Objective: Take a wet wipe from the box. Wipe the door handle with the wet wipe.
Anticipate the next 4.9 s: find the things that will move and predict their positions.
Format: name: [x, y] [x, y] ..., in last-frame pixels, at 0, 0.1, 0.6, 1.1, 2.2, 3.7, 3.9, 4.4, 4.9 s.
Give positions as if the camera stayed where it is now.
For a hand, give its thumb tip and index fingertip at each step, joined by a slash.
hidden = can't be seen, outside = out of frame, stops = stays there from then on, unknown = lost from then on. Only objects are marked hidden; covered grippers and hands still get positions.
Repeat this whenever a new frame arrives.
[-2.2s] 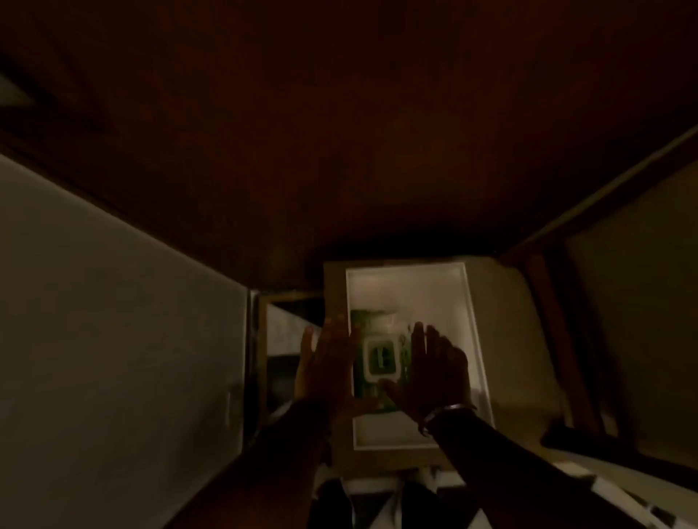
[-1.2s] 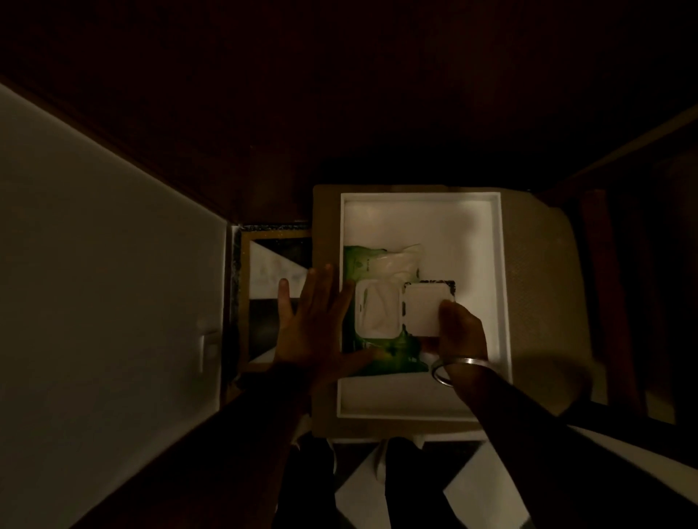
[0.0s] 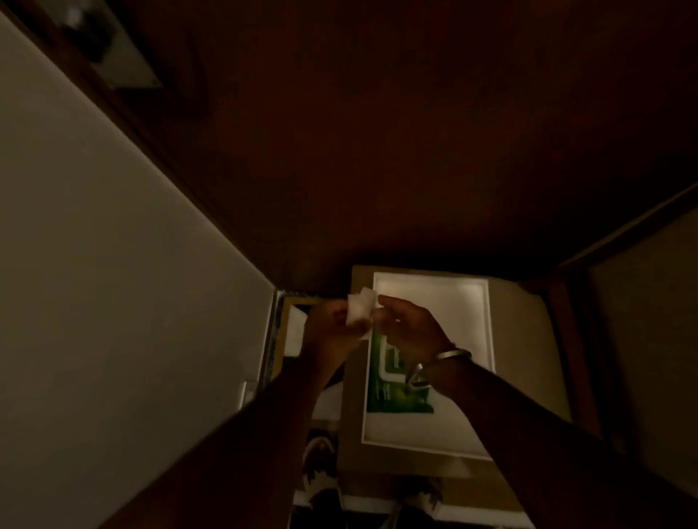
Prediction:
white wet wipe: [361, 307] [373, 295] [330, 125] outside outside outside outside outside outside
left hand: [366, 325]/[361, 314] [375, 305]/[378, 298] [309, 92]/[335, 104] outside [49, 22]/outside [122, 27]/outside [86, 11]/outside outside [103, 31]/outside
right hand: [374, 315]/[368, 302] [383, 293]/[376, 284] [345, 97]/[335, 118] outside outside unknown

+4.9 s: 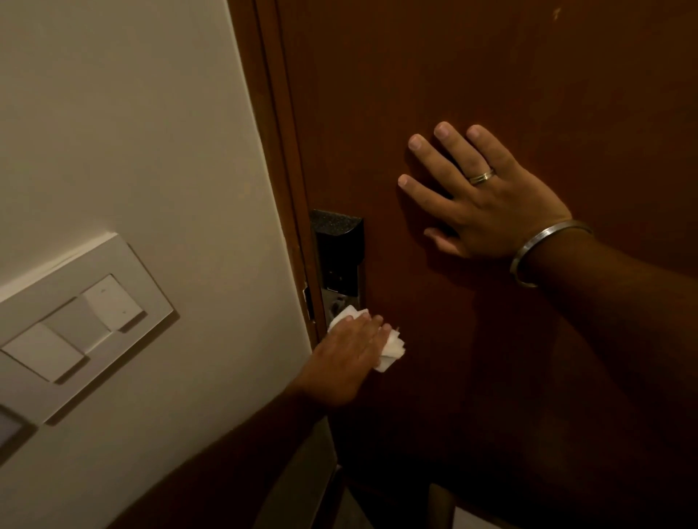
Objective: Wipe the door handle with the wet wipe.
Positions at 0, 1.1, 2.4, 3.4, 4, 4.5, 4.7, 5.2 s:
white wet wipe: [373, 337] [345, 325] [350, 320] [334, 325] [339, 327] [382, 349] [340, 317] [385, 345]
left hand: [364, 352]/[371, 315] [342, 302]/[338, 307] [347, 342]/[367, 317] [342, 331]/[349, 317] [329, 331]/[351, 311] [373, 353]/[383, 323] [327, 333]/[344, 311] [371, 348]/[378, 322]

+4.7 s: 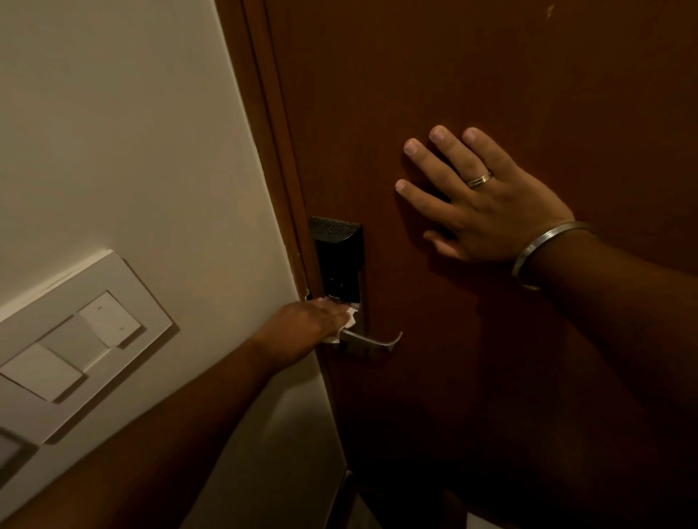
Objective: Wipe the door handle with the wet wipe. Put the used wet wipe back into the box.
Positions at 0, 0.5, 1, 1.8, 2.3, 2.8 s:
white wet wipe: [342, 324] [389, 351] [345, 323] [470, 395] outside outside
left hand: [330, 341]/[346, 318] [374, 355]/[381, 328] [353, 353]/[358, 334] [470, 346]/[462, 358] [524, 460]/[566, 506] outside
right hand: [424, 226]/[400, 165] [425, 227]/[401, 167] [427, 228]/[403, 168] [482, 397]/[491, 385] outside/[595, 520] outside

